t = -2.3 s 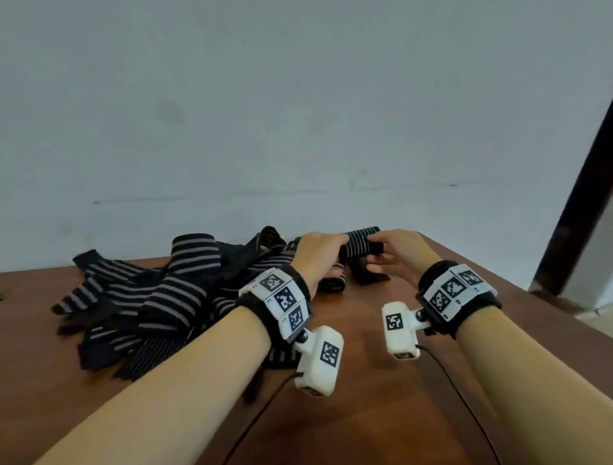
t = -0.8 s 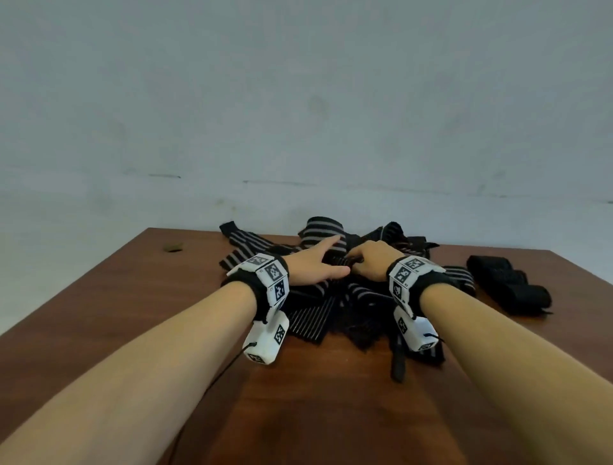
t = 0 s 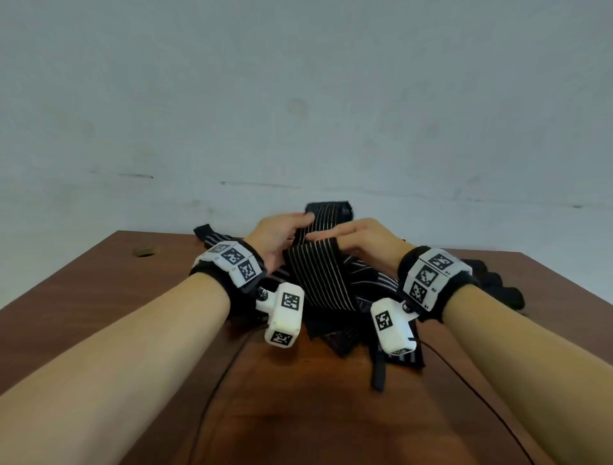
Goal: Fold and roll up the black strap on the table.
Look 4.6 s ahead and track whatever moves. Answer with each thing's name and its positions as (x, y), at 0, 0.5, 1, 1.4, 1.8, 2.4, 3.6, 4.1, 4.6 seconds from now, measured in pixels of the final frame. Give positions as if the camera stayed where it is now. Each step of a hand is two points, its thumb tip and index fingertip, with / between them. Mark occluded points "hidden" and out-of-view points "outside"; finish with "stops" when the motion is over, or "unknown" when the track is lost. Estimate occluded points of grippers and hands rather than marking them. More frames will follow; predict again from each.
black strap with thin white stripes: (321, 267) (287, 288) (291, 293) (291, 274) (303, 225) (297, 300) (292, 285) (300, 296) (298, 274)
left hand: (314, 217)/(316, 227) (297, 244)/(298, 247) (284, 258)/(287, 258) (288, 236)/(291, 228) (291, 244)/(291, 250) (280, 242)/(274, 249) (282, 242)/(281, 236) (274, 245)/(275, 227) (290, 205)/(289, 219)
right hand: (326, 248)/(314, 241) (316, 298)/(316, 282) (316, 260)/(315, 244) (334, 201)/(332, 188) (367, 134)/(371, 113) (324, 274)/(333, 257) (333, 277)/(333, 262) (343, 296)/(330, 267) (348, 232)/(338, 230)

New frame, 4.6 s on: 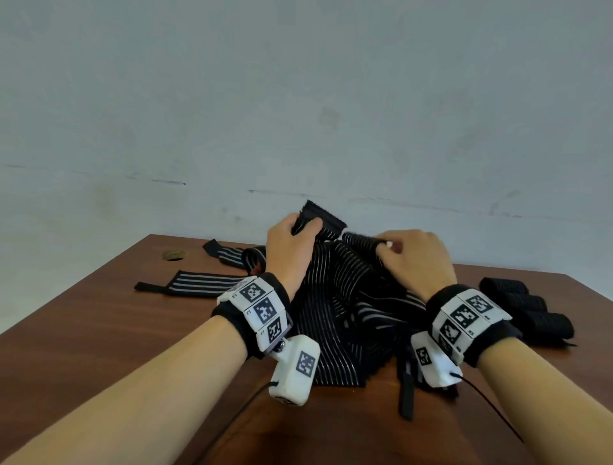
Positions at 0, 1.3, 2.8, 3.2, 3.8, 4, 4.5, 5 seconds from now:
black strap with thin white stripes: (326, 288) (324, 245) (313, 276) (318, 246) (311, 248) (309, 252) (338, 260) (329, 258)
left hand: (321, 217)/(318, 231) (304, 200)/(307, 205) (264, 192)/(282, 206) (312, 212)/(322, 217) (304, 213)/(296, 202) (298, 211)/(287, 193) (331, 227)/(337, 223) (300, 208)/(312, 209)
right hand: (379, 246)/(367, 244) (341, 191)/(333, 184) (365, 200)/(349, 212) (367, 202)/(364, 198) (355, 220)/(343, 218) (356, 211)/(355, 258) (338, 233)/(343, 221) (342, 222)/(342, 213)

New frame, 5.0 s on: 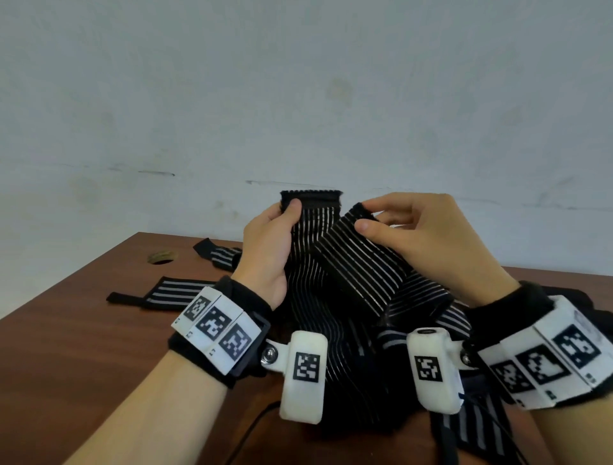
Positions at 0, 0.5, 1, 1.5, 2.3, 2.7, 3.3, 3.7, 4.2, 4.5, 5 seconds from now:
black strap with thin white stripes: (340, 268) (351, 255) (352, 256) (352, 258) (352, 261) (357, 261) (365, 275) (377, 267) (325, 258) (313, 242) (293, 249)
left hand: (301, 202)/(317, 203) (330, 207)/(359, 209) (336, 202)/(344, 193) (349, 203)/(353, 205) (340, 206)/(344, 207) (355, 219)/(350, 212) (361, 192)/(369, 210) (350, 179)/(358, 193) (273, 181)/(273, 166) (272, 178)/(252, 152) (248, 185)/(225, 138)
right hand: (357, 221)/(358, 209) (370, 206)/(368, 209) (370, 207)/(369, 212) (371, 210)/(369, 199) (363, 222)/(364, 207) (367, 214)/(370, 202) (362, 226)/(358, 223) (376, 203)/(365, 199) (342, 287)/(319, 269) (327, 269)/(331, 243) (328, 348)/(315, 307)

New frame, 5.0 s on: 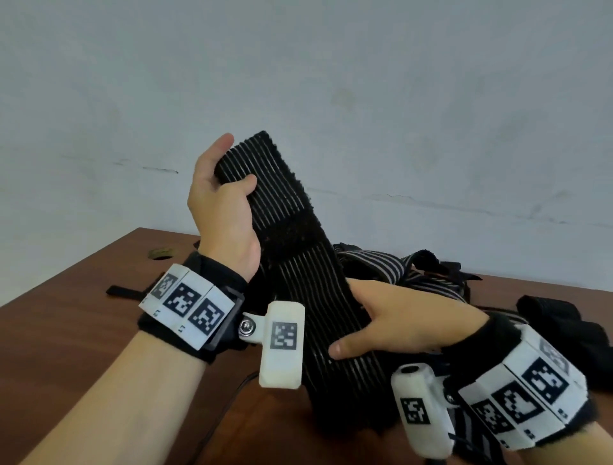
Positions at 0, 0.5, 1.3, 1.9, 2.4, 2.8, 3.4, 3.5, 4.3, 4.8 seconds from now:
black strap with thin white stripes: (295, 249) (337, 253) (374, 252) (384, 261) (360, 281) (353, 288) (349, 295) stops
left hand: (254, 185)/(235, 139) (338, 214)/(350, 190) (360, 267)/(370, 237) (352, 297)/(372, 258) (381, 227)/(371, 226) (352, 219)/(355, 220) (340, 222)/(347, 219) (339, 224)/(347, 218) (347, 221)/(352, 212) (344, 220)/(351, 230)
right hand: (325, 347)/(314, 307) (382, 196)/(348, 228) (430, 196)/(412, 191) (449, 221)/(443, 202) (396, 220)/(383, 207) (375, 225)/(367, 215) (379, 248)/(367, 215) (374, 229)/(364, 218) (375, 228)/(368, 218) (365, 244)/(364, 227)

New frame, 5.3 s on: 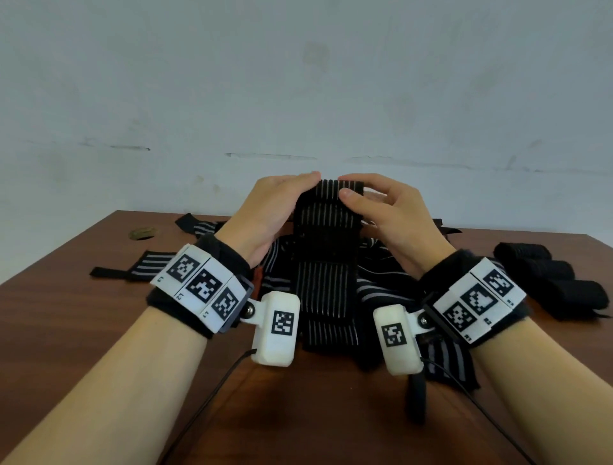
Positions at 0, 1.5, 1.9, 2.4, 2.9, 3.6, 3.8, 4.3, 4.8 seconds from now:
black strap with thin white stripes: (328, 244) (308, 221) (278, 200) (283, 198) (325, 222) (332, 223) (336, 226) (347, 228) (338, 223)
left hand: (318, 173)/(329, 188) (265, 140)/(272, 134) (223, 121)/(225, 114) (229, 125)/(232, 116) (321, 172)/(331, 161) (330, 171)/(332, 166) (329, 156)/(343, 181) (339, 183)/(339, 178) (333, 185)/(330, 177)
right hand: (345, 194)/(339, 184) (317, 213)/(302, 221) (299, 269)/(298, 253) (297, 283)/(306, 264) (353, 180)/(349, 160) (350, 181)/(345, 168) (353, 190)/(351, 168) (354, 184)/(353, 171) (354, 181)/(343, 177)

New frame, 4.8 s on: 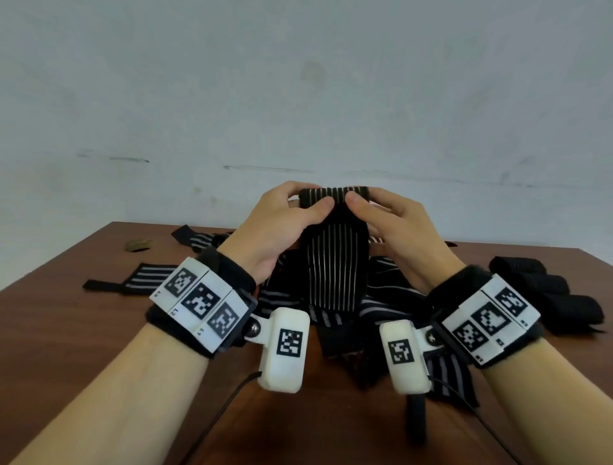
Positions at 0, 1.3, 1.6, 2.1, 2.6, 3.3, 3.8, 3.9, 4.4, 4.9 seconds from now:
black strap with thin white stripes: (336, 240) (328, 232) (336, 226) (342, 214) (430, 201) outside outside outside outside hidden
loose black strap: hidden (366, 364) (366, 364) (366, 364) (366, 364) (366, 364) (366, 364) (366, 364) (368, 344) (402, 264)
left hand: (330, 200)/(327, 192) (326, 204)/(330, 201) (326, 190)/(341, 221) (334, 216)/(332, 211) (394, 198)/(365, 199) outside/(580, 317) (390, 199)/(370, 216) (351, 196)/(334, 215) (362, 293)/(370, 291) (403, 325)/(378, 264)
right hand: (351, 196)/(340, 192) (334, 212)/(330, 213) (341, 230)/(343, 205) (344, 224)/(345, 210) (432, 184)/(423, 196) outside (367, 285)/(371, 264) (342, 297)/(346, 283) (414, 367)/(392, 328) (413, 218)/(402, 221)

